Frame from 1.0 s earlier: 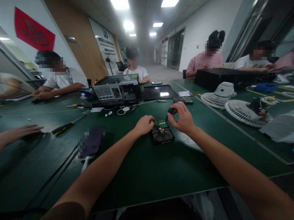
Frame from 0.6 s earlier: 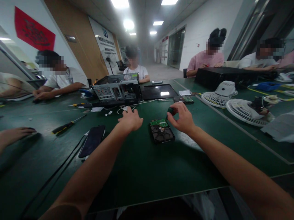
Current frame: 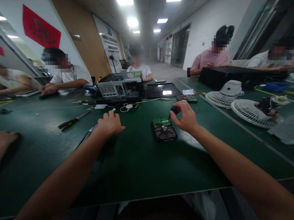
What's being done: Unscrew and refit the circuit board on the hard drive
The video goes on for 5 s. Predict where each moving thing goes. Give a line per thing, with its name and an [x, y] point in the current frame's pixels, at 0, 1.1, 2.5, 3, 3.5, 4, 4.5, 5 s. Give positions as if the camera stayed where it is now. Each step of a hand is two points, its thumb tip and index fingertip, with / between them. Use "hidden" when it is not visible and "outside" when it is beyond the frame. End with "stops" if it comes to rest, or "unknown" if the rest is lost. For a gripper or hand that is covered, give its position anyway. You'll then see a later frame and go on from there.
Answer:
left hand: [125, 127]/[118, 117] [159, 112]/[157, 112] [160, 120]/[161, 117] stops

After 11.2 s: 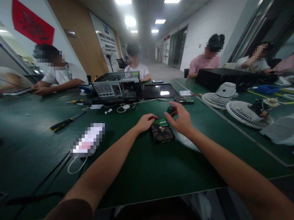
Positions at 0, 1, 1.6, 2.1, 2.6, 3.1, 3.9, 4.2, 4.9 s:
hard drive with green circuit board: [163, 130] [163, 130] [163, 131] [162, 131] [162, 131] [163, 133] [167, 129] [164, 127] [159, 125]
screwdriver with dark green handle: [169, 112] [169, 111] [194, 103] [190, 114] [190, 114] [193, 114] [192, 114] [191, 115] [174, 123]
left hand: [154, 119]/[158, 118] [154, 119]/[158, 118] [154, 118]/[158, 118] [155, 119]/[158, 118] [159, 117]/[159, 116] [167, 118]/[156, 115] [175, 131]/[170, 113] [168, 135]/[168, 115] [163, 135]/[166, 123]
right hand: [167, 113]/[169, 103] [166, 114]/[168, 105] [192, 104]/[193, 99] [190, 115]/[188, 111] [190, 114]/[188, 110] [190, 113]/[190, 111] [188, 113]/[188, 113] [187, 114]/[188, 114] [170, 126]/[169, 126]

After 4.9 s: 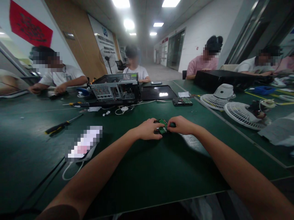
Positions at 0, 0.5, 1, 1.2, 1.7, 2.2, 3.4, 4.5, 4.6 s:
screwdriver with dark green handle: [173, 125] [175, 122] [175, 113] [175, 116] [172, 117] stops
right hand: [169, 129]/[168, 129] [169, 126]/[169, 127] [175, 105]/[173, 108] [176, 103]/[173, 108] [171, 107]/[170, 111] [171, 108]/[170, 112] [173, 109]/[167, 113] [173, 111]/[168, 114] [172, 111]/[168, 115]

